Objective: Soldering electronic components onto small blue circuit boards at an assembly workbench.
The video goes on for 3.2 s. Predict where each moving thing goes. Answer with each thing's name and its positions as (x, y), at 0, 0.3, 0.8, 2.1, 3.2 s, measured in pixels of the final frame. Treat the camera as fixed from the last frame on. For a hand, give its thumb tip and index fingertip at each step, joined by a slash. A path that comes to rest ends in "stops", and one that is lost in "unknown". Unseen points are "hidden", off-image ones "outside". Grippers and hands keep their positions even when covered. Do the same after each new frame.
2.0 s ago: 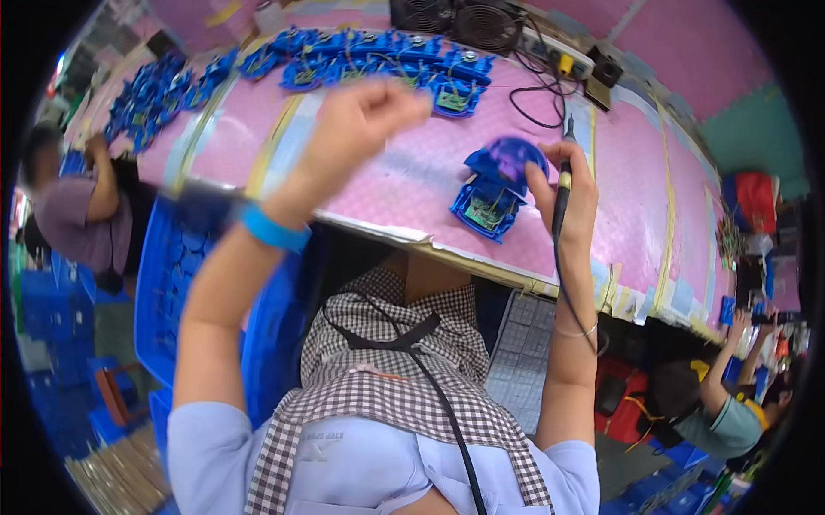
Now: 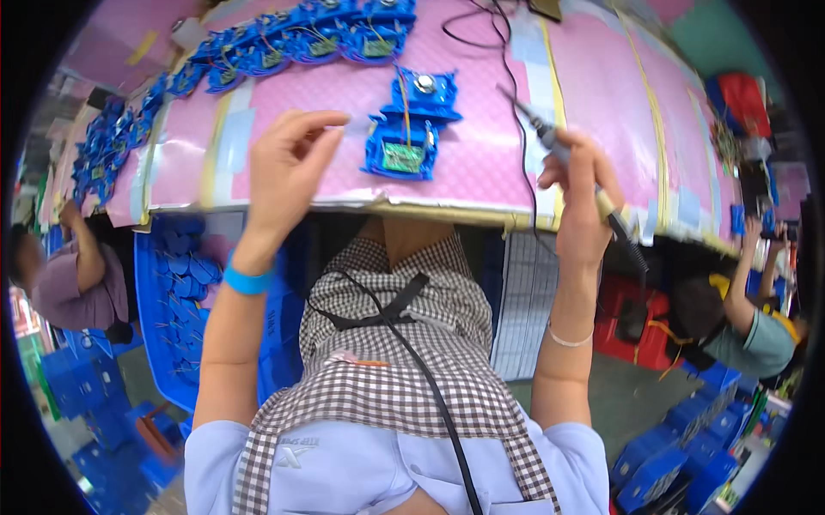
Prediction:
soldering iron: (574, 170) (519, 156) (512, 151) (530, 150) (531, 146)
left hand: (325, 134)/(331, 124) (380, 111)/(386, 100) (384, 104)/(391, 100) (402, 91)/(393, 81) (412, 101)/(408, 93)
right hand: (576, 136)/(558, 121) (496, 141)/(495, 127) (483, 139)/(484, 125) (502, 135)/(502, 124) (504, 129)/(504, 121)

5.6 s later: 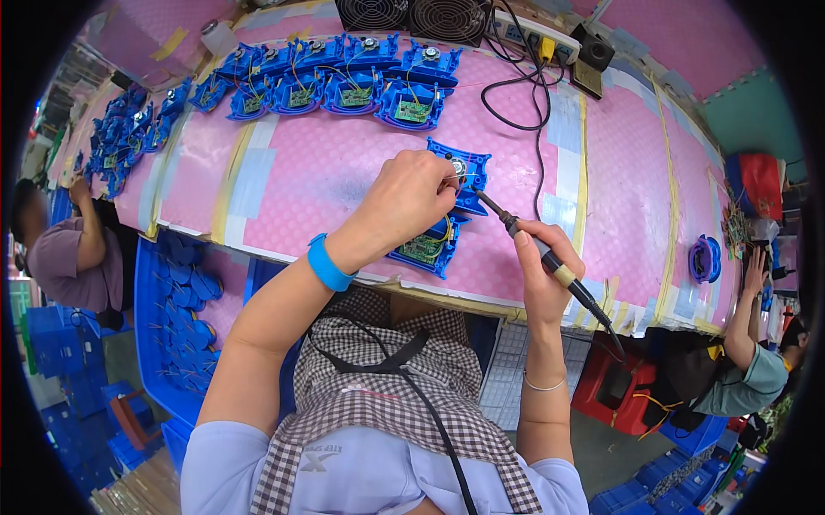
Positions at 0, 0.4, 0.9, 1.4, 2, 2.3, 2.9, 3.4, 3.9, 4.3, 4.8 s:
soldering iron: (543, 255) (550, 256) (568, 258) (561, 257) (553, 255) (535, 248) (528, 245) (529, 246) (571, 261) (663, 297) (682, 312)
blue shell with speaker: (460, 174) (460, 174) (460, 174) (460, 174) (460, 174) (460, 174) (460, 174) (460, 174) (460, 174) (460, 174) (426, 160)
blue shell with circuit board: (425, 245) (425, 245) (425, 245) (425, 245) (425, 245) (425, 245) (425, 245) (425, 245) (425, 245) (425, 245) (335, 182)
left hand: (448, 193)/(446, 184) (447, 190)/(447, 188) (437, 169)/(434, 162) (454, 189)/(441, 174) (446, 179)/(429, 175) (433, 165)/(428, 162) (442, 181)/(435, 173) (443, 179)/(434, 177) (442, 181)/(433, 175) (465, 175)/(442, 144) (377, 191)/(381, 182)
right hand: (520, 233)/(522, 223) (530, 237)/(531, 227) (547, 240)/(555, 224) (549, 244)/(554, 227) (537, 242)/(544, 226) (514, 234)/(518, 221) (503, 230)/(509, 215) (500, 232)/(507, 217) (556, 244)/(559, 229) (660, 288)/(665, 272) (708, 284)/(722, 284)

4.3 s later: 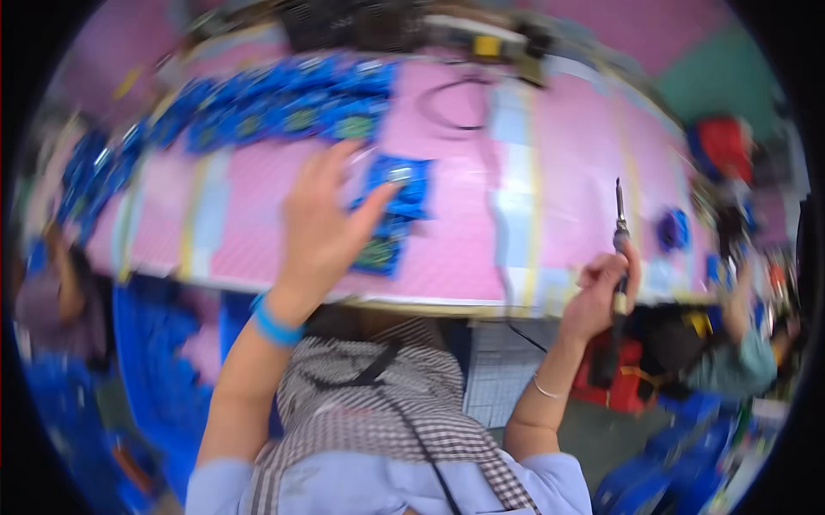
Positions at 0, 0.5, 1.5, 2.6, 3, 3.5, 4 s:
soldering iron: (621, 264) (651, 273) (459, 214) (484, 265) (455, 263) (446, 268) (476, 263)
blue shell with speaker: (400, 184) (359, 172) (95, 217) stops
blue shell with circuit board: (378, 247) (273, 209) (92, 249) stops
blue shell with speaker: (672, 230) (672, 230) (382, 185) (370, 201) stops
left hand: (389, 182)/(362, 156) (313, 212)/(316, 203) (111, 216)/(122, 230) (288, 233)/(297, 206) (331, 222)/(333, 213) (333, 220)/(334, 211) (355, 220)/(353, 209)
right hand: (616, 256)/(618, 239) (673, 241)/(688, 238) (412, 209)/(436, 179) (460, 254)/(461, 233) (433, 254)/(432, 237) (424, 259)/(422, 241) (446, 246)/(444, 235)

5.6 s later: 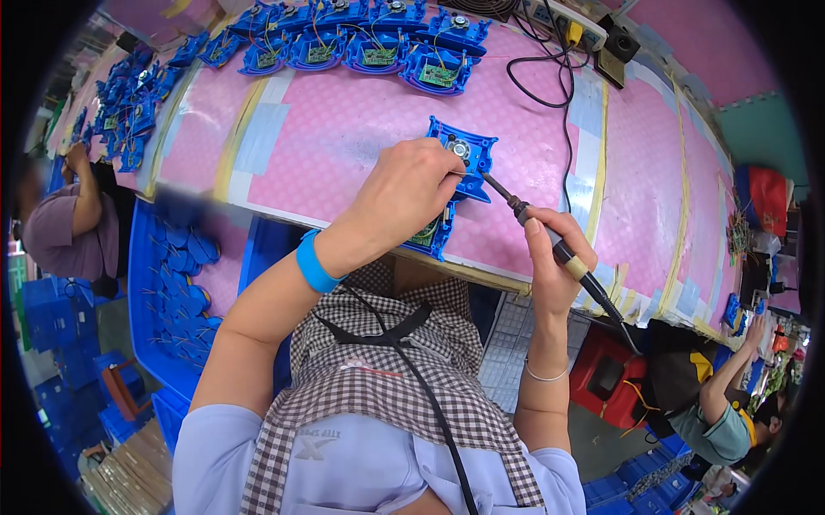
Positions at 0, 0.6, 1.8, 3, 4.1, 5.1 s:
soldering iron: (554, 246) (550, 249) (567, 244) (542, 239) (598, 195) (503, 196)
blue shell with speaker: (462, 156) (462, 156) (462, 156) (462, 156) (427, 156) (161, 113)
blue shell with circuit board: (428, 232) (428, 232) (428, 232) (428, 232) (346, 169) (135, 155)
left hand: (457, 178)/(457, 169) (456, 178)/(455, 169) (461, 166)/(459, 158) (441, 166)/(438, 159) (397, 193)/(393, 185) (209, 236)/(200, 249)
right hand: (528, 222)/(532, 211) (526, 226)/(528, 214) (546, 228)/(555, 211) (515, 223)/(521, 210) (598, 181)/(595, 162) (489, 177)/(493, 159)

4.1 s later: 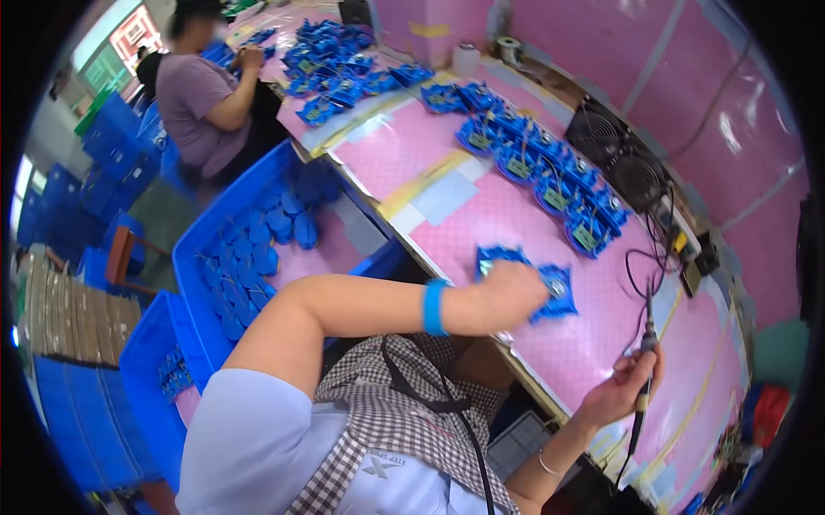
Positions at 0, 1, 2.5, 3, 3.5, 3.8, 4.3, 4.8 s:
soldering iron: (646, 367) (588, 343) (522, 317) (579, 351) (570, 339) (595, 378) (572, 363) (570, 362)
blue shell with speaker: (554, 290) (371, 104) stops
blue shell with circuit board: (500, 265) (330, 114) stops
blue shell with speaker: hidden (309, 221) (565, 278) stops
blue shell with circuit board: hidden (312, 231) (519, 308) (502, 307) (510, 316) (525, 315) stops
left hand: (517, 303)/(516, 296) (317, 223)/(300, 225) (480, 240)/(466, 263) (488, 299)/(480, 304) (496, 308)/(468, 303) (510, 244)/(519, 251) (531, 271)/(540, 265) (535, 277)/(540, 269)
right hand: (651, 357)/(653, 344) (587, 326)/(594, 315) (497, 327)/(502, 322) (546, 324)/(564, 340) (553, 323)/(562, 335) (591, 368)/(603, 352) (559, 341)/(566, 332) (558, 341)/(570, 332)

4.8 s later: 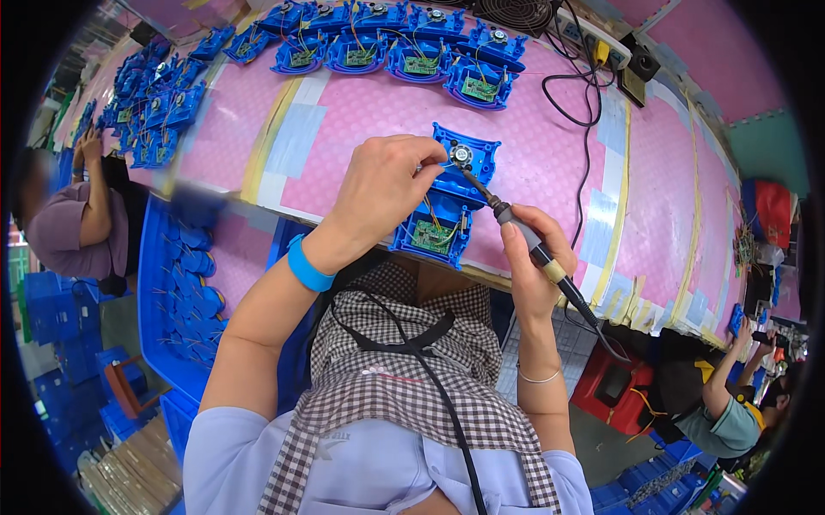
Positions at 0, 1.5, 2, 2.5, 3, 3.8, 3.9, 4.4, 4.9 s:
soldering iron: (531, 245) (551, 245) (561, 244) (554, 248) (559, 249) (564, 252) (568, 252) (579, 254) (577, 254)
left hand: (438, 168)/(438, 155) (462, 173)/(466, 162) (417, 161)/(403, 155) (455, 160)/(453, 157) (457, 181)/(456, 171) (457, 178)/(457, 176) (456, 177)/(457, 177) (455, 181)/(454, 174) (429, 165)/(419, 156)
right hand: (504, 227)/(514, 209) (524, 225)/(530, 210) (533, 225)/(538, 211) (526, 224)/(531, 211) (531, 225)/(536, 211) (543, 231)/(551, 214) (549, 232)/(559, 213) (556, 239)/(569, 220) (556, 236)/(567, 218)

